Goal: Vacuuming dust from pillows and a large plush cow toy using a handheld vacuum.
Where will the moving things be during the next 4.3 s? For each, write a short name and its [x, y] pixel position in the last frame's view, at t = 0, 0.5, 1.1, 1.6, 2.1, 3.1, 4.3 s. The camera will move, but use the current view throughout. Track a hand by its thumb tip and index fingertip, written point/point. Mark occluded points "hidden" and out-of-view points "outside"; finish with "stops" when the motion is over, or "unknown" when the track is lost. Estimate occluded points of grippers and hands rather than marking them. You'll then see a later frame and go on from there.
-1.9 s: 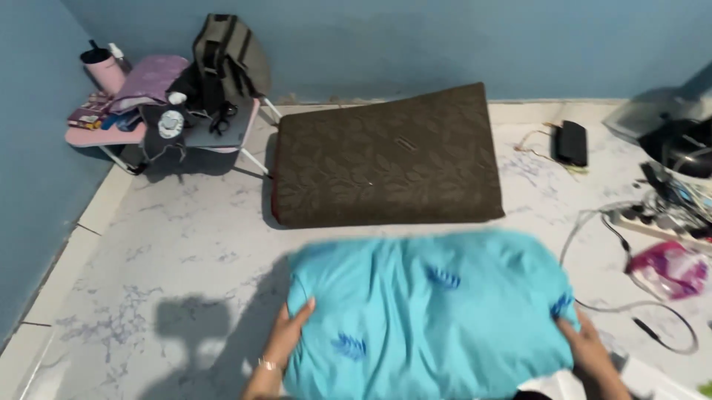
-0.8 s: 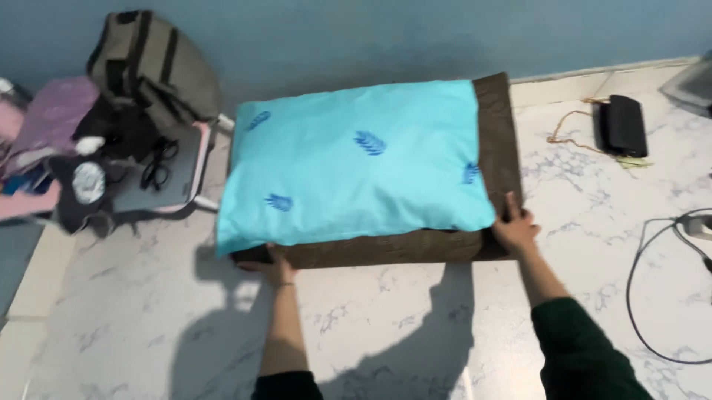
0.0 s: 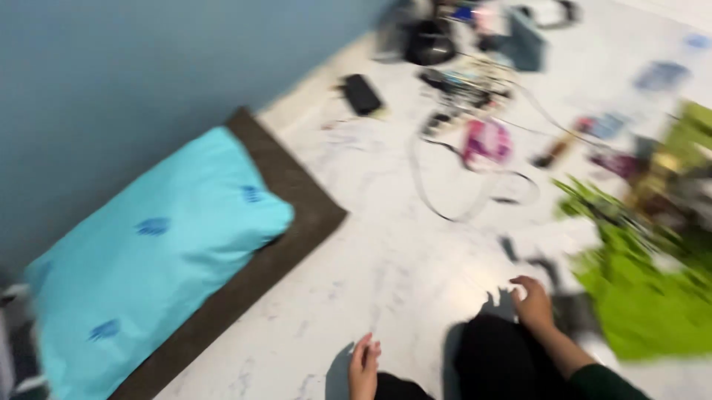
green floral pillow: [688, 144] [688, 144] [688, 144] [688, 144] [688, 144] outside [444, 221]
green fringed scarf: [640, 283] [640, 283] outside [655, 316] [638, 251] stops
left hand: [376, 345]/[374, 334] [481, 340]/[484, 331] [535, 300]/[536, 293] [582, 303]/[587, 300] [544, 301]/[543, 296] [506, 323]/[500, 309] [442, 288]/[405, 300]
right hand: [512, 289]/[511, 279] [648, 364]/[645, 360] outside [662, 395]/outside outside outside [512, 210]/[503, 211]

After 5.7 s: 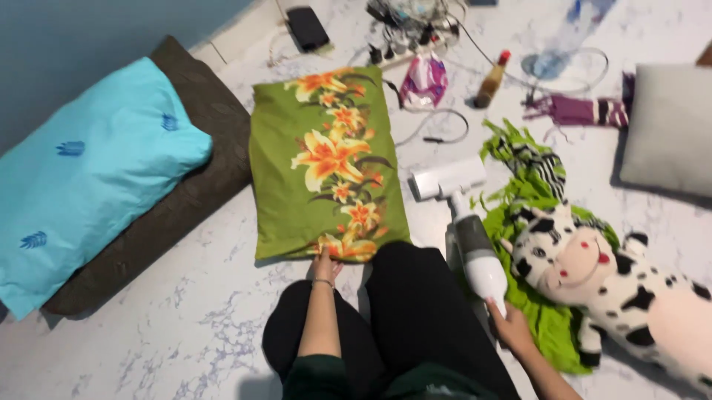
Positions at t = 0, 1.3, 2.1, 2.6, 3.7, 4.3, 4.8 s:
green floral pillow: [326, 164] [323, 153] [323, 167] [321, 169] [327, 176] [323, 167] [330, 178]
white handheld vacuum: [473, 242] [358, 122] [383, 222] [313, 225] [370, 214] [387, 187] [362, 111]
left hand: [324, 239]/[330, 241] [382, 216]/[378, 219] [319, 231]/[325, 239] [325, 244]/[328, 250] [364, 242]/[370, 250] [368, 239]/[375, 252] [374, 260]/[380, 271]
right hand: [489, 299]/[490, 316] [377, 132]/[380, 157] [435, 301]/[434, 290] [338, 277]/[347, 290] [410, 273]/[418, 291] [413, 226]/[415, 243] [372, 129]/[381, 151]

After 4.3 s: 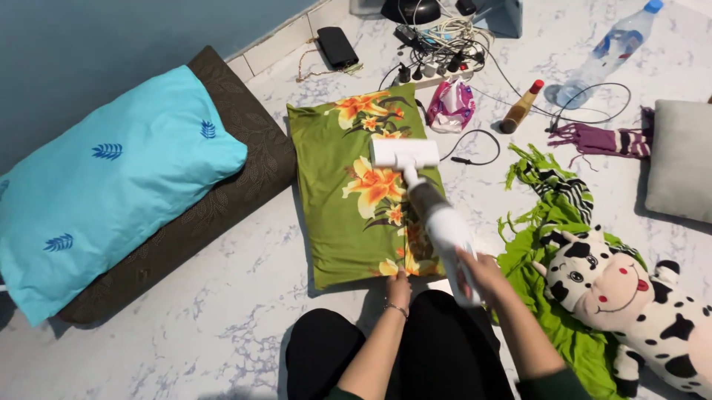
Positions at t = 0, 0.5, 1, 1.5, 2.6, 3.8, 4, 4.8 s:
green floral pillow: [367, 187] [375, 198] [385, 204] [384, 187] [374, 199] [377, 191] [376, 196] [377, 198]
white handheld vacuum: [432, 209] [409, 135] [420, 133] [499, 243] [484, 286] [416, 157] [411, 144] [484, 292]
left hand: [400, 262]/[407, 276] [407, 283]/[413, 295] [370, 263]/[367, 279] [356, 199]/[337, 184] [372, 263]/[385, 264] [418, 265]/[411, 264] [414, 267]/[406, 264] [394, 252]/[398, 262]
right hand: [458, 249]/[458, 267] [417, 152]/[424, 174] [431, 165]/[434, 183] [555, 323]/[551, 331] [537, 365]/[534, 375] [427, 180]/[429, 201] [416, 158]/[419, 175] [532, 372]/[529, 364]

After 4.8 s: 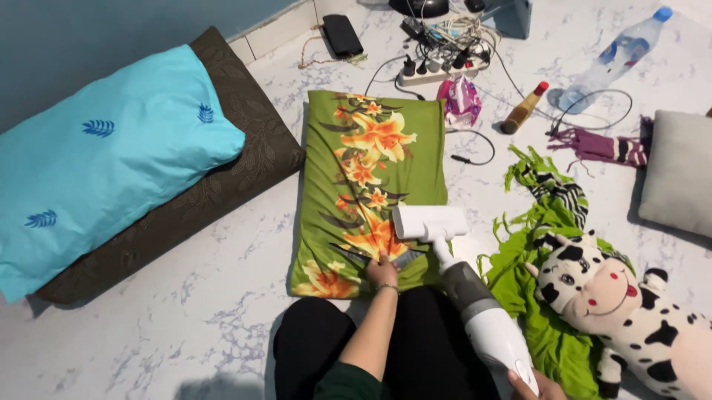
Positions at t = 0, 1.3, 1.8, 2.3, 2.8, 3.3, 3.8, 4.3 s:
green floral pillow: [369, 191] [372, 185] [369, 197] [365, 196] [372, 201] [372, 201] [381, 208] [374, 205]
white handheld vacuum: [469, 291] [423, 276] [348, 180] [328, 151] [349, 279] [335, 163] [381, 163] [451, 281]
left hand: [383, 246]/[387, 257] [354, 244]/[361, 248] [356, 254]/[360, 259] [352, 256]/[353, 261] [322, 261]/[327, 266] [326, 260]/[329, 266] [329, 263]/[333, 270] [320, 268]/[324, 272]
right hand: [510, 372]/[508, 364] [489, 341]/[490, 339] [372, 204]/[388, 215] [369, 176]/[387, 189] [407, 332]/[415, 336] [360, 185]/[374, 204] [418, 182]/[416, 208] [489, 339]/[481, 347]

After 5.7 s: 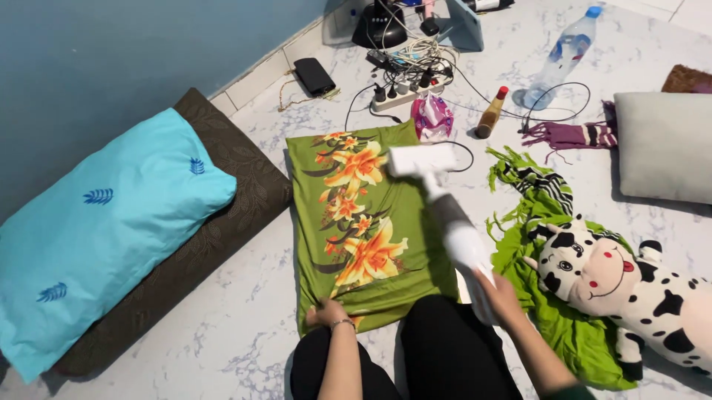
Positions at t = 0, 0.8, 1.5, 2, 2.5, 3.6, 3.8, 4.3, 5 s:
green floral pillow: [367, 224] [362, 216] [462, 354] [412, 355] [358, 346] [96, 225] [86, 240] [77, 211] [77, 211]
white handheld vacuum: [451, 217] [493, 271] [454, 275] stops
left hand: [316, 290]/[310, 301] [334, 236]/[320, 229] outside outside outside outside outside [366, 286]/[362, 275] [595, 264]/[596, 220]
right hand: [476, 269]/[475, 284] [508, 325]/[526, 325] [522, 249]/[498, 250] [538, 318]/[520, 311] [445, 262]/[442, 251] [177, 165]/[199, 169] [215, 193]/[225, 205] [399, 256]/[396, 258] [634, 211]/[623, 211]

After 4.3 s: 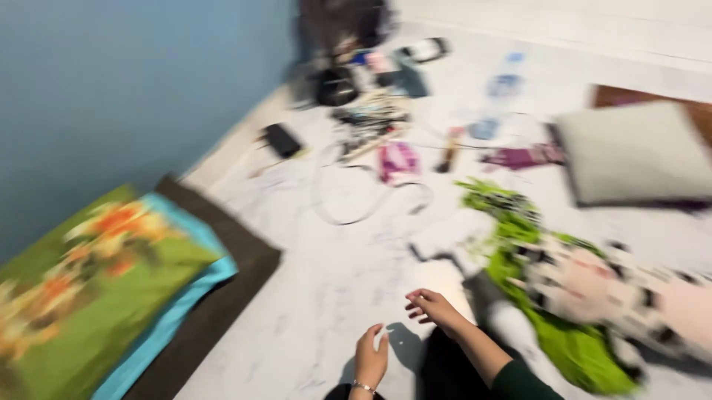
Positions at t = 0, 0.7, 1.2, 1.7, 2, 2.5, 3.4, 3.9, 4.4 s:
white handheld vacuum: [489, 306] [489, 306] [489, 306] [489, 306] [503, 298] [520, 290] [516, 302] [457, 379] [346, 306]
grey square cushion: [634, 153] [634, 153] [630, 116] [586, 170] [448, 218] [366, 273] [348, 281] [344, 272] [337, 275]
left hand: [383, 335]/[377, 325] [593, 266]/[580, 224] [559, 250]/[559, 244] [566, 255]/[559, 236] [431, 276]/[442, 270] [394, 321]/[398, 329] [401, 318]/[405, 320] [401, 323]/[402, 318] [396, 328]/[401, 334]
right hand: [409, 297]/[407, 300] [609, 209]/[600, 210] [597, 157]/[589, 167] [595, 208]/[584, 208] [498, 252]/[483, 238] [507, 314]/[513, 304] [551, 329]/[555, 357] outside [413, 333]/[423, 358]

